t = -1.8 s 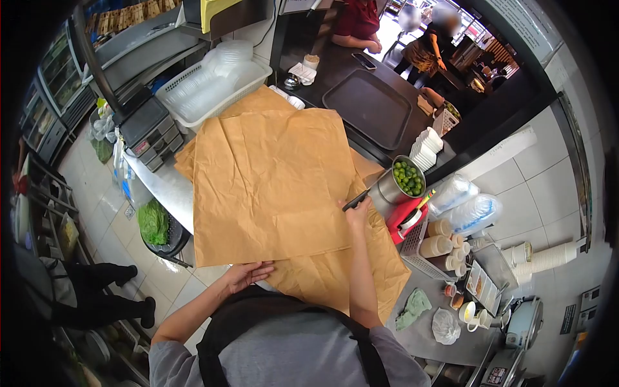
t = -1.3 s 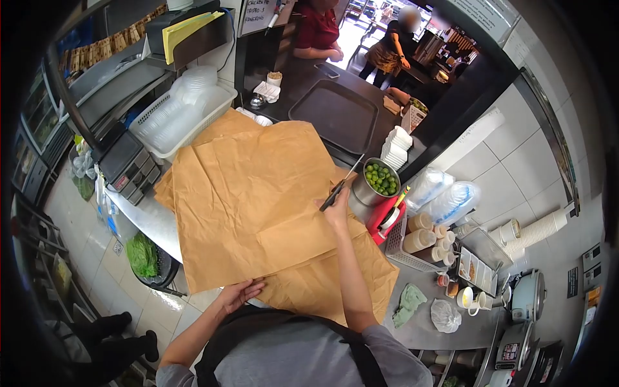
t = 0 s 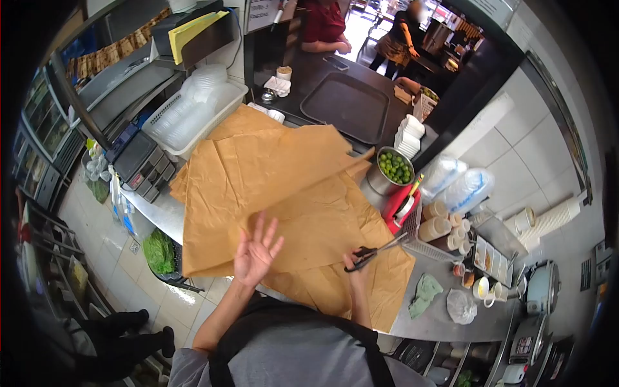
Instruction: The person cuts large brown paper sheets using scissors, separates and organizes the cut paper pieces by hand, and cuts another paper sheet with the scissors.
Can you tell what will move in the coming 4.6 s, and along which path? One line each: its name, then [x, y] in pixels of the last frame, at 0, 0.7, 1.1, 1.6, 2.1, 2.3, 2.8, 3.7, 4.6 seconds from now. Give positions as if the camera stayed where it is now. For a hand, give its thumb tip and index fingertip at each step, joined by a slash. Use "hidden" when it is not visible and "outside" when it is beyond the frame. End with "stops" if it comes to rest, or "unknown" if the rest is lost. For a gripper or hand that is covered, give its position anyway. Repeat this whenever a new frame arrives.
black-handled scissors: [372, 253] [364, 223] [403, 215] [305, 216] [356, 291] [346, 310] [332, 290] [331, 284] [332, 268]
large brown paper sheet: [263, 198] [200, 181] [240, 196] [250, 201] [255, 208] [256, 206] [260, 207] [262, 208] [262, 216]
left hand: [242, 231]/[250, 221] [123, 244]/[111, 227] [174, 209]/[164, 200] [262, 232]/[256, 211] [298, 269]/[311, 257] [296, 269]/[308, 257] [299, 270]/[311, 257] [299, 270]/[312, 256] [302, 284]/[318, 272]
right hand: [342, 257]/[357, 250] [356, 228]/[370, 217] [398, 225]/[410, 218] [310, 227]/[321, 214] [357, 295]/[352, 307] [343, 314]/[344, 328] [327, 291]/[327, 309] [327, 285]/[329, 305] [325, 269]/[330, 288]

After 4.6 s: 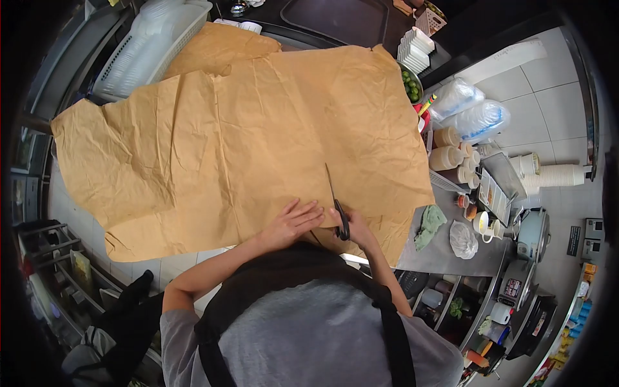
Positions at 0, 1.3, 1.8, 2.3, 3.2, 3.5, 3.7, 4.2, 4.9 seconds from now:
black-handled scissors: [338, 207] [330, 181] [332, 184] [331, 182] [289, 198] [288, 197] [286, 198] [288, 199] [299, 210]
large brown paper sheet: [247, 153] [239, 151] [231, 155] [218, 161] [220, 204] [226, 193] [229, 196] [232, 178] [225, 178]
left hand: [305, 229]/[323, 215] [307, 158]/[297, 120] [292, 58]/[279, 31] [149, 94]/[139, 78] [170, 230]/[154, 234] [185, 241]/[178, 264] [171, 231]/[152, 252] [161, 154]/[146, 150] [162, 133]/[166, 123]
right hand: [330, 209]/[337, 230] [324, 186]/[339, 204] [325, 187]/[334, 205] [325, 189]/[337, 205] [289, 208]/[315, 202] [289, 208]/[314, 202] [289, 210]/[313, 202] [289, 209]/[309, 210] [298, 221]/[312, 221]

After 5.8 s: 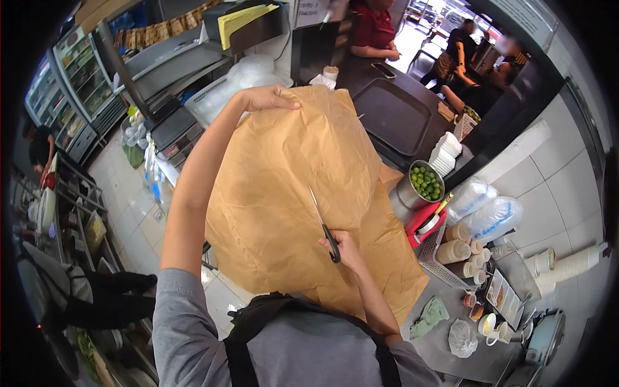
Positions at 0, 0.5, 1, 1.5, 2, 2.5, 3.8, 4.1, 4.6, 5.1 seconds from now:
black-handled scissors: [326, 230] [343, 209] [344, 195] [341, 193] [337, 181] [336, 173] [307, 154] [347, 106] [384, 121] [333, 198]
large brown paper sheet: [282, 193] [293, 183] [292, 190] [286, 194] [286, 196] [284, 196] [252, 187] [259, 174] [285, 197] [278, 203]
left hand: [301, 108]/[303, 113] [338, 111]/[340, 115] [319, 141]/[328, 123] [315, 147]/[325, 125] [317, 149]/[325, 129] [317, 145]/[320, 131] [291, 109]/[287, 115] [242, 102]/[233, 75] [287, 196]/[280, 171] [293, 213]/[283, 191]
right hand: [318, 239]/[331, 249] [334, 214]/[344, 230] [339, 198]/[346, 215] [333, 194]/[339, 206] [328, 183]/[336, 188] [328, 170]/[339, 168] [281, 176]/[296, 155] [322, 130]/[332, 116] [369, 133]/[386, 132] [328, 210]/[348, 199]

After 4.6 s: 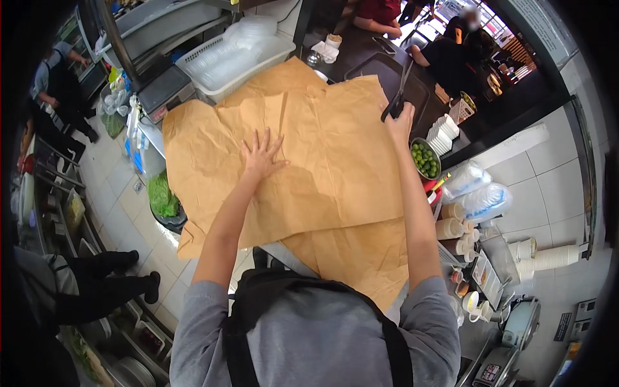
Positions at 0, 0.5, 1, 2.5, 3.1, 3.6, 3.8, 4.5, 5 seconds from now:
black-handled scissors: [399, 97] [335, 168] [367, 169] [346, 243] [344, 237] [344, 234] [343, 232] [344, 232] [348, 237]
large brown paper sheet: [288, 164] [278, 170] [287, 174] [292, 169] [273, 167] [273, 167] [271, 166] [267, 170] [281, 166]
left hand: [288, 163]/[282, 136] [295, 182]/[286, 158] [302, 241]/[305, 238] [325, 225]/[329, 225] [325, 224]/[331, 224] [328, 229]/[334, 229] [328, 229]/[334, 230] [328, 231]/[333, 231] [335, 228]/[348, 246]
right hand: [383, 106]/[400, 107] [330, 179]/[350, 169] [360, 170]/[363, 168] [345, 248]/[342, 262] [341, 242]/[343, 255] [341, 236]/[344, 251] [341, 234]/[344, 250] [341, 233]/[340, 245] [345, 237]/[341, 244]

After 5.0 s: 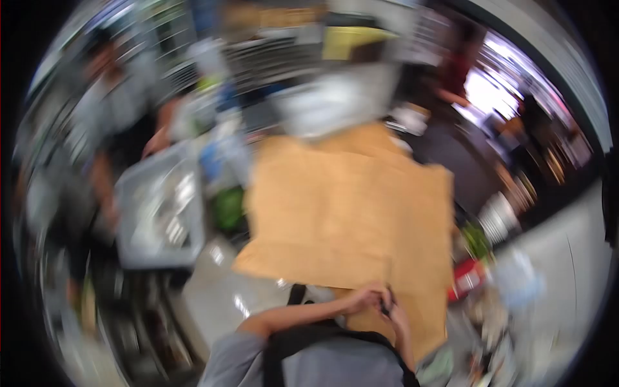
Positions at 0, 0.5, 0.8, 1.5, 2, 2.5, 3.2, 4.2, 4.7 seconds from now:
black-handled scissors: [388, 295] [388, 297] [386, 296] [384, 285] [385, 280] [387, 270] [393, 253] [395, 237] [397, 225]
large brown paper sheet: [348, 218] [400, 237] [393, 233] [361, 224] [356, 227] [358, 225] [340, 223] [330, 221] [330, 218]
left hand: [380, 283]/[386, 302] [380, 280]/[391, 286] [377, 281]/[387, 284] [374, 286]/[382, 294] [374, 288]/[382, 293] [371, 290]/[378, 292] [376, 294]/[384, 299] stops
right hand: [385, 294]/[380, 300] [387, 291]/[378, 309] [384, 291]/[378, 304] [380, 286]/[375, 302] [382, 279]/[378, 297] [382, 270]/[384, 290] [387, 254]/[389, 273] [391, 236]/[393, 253] [393, 224]/[396, 242]

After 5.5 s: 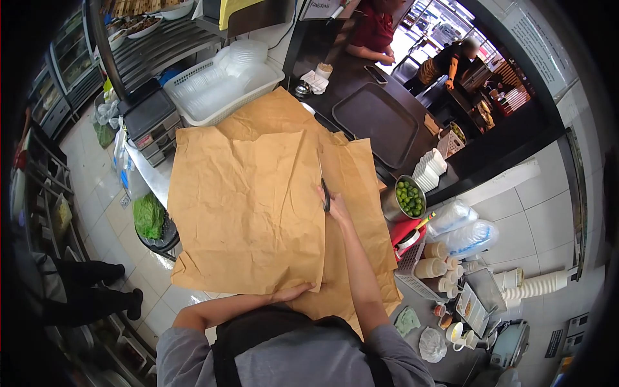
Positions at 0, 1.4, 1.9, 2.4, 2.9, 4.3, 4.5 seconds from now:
black-handled scissors: [324, 187] [327, 170] [331, 155] [406, 206] [373, 262] [389, 217] [389, 228]
large brown paper sheet: [249, 211] [252, 207] [254, 210] [295, 186] [299, 207] [318, 217] [326, 214]
left hand: [313, 283]/[316, 287] [314, 282]/[317, 291] [314, 286]/[314, 294] [308, 305]/[304, 294] [206, 249]/[199, 239] [348, 149]/[349, 149] [351, 141]/[350, 142]
right hand: [318, 187]/[319, 201] [323, 167]/[320, 182] [319, 165]/[323, 168] [378, 203]/[395, 195] [343, 258]/[370, 251] [383, 222]/[386, 231] [385, 235]/[384, 242]

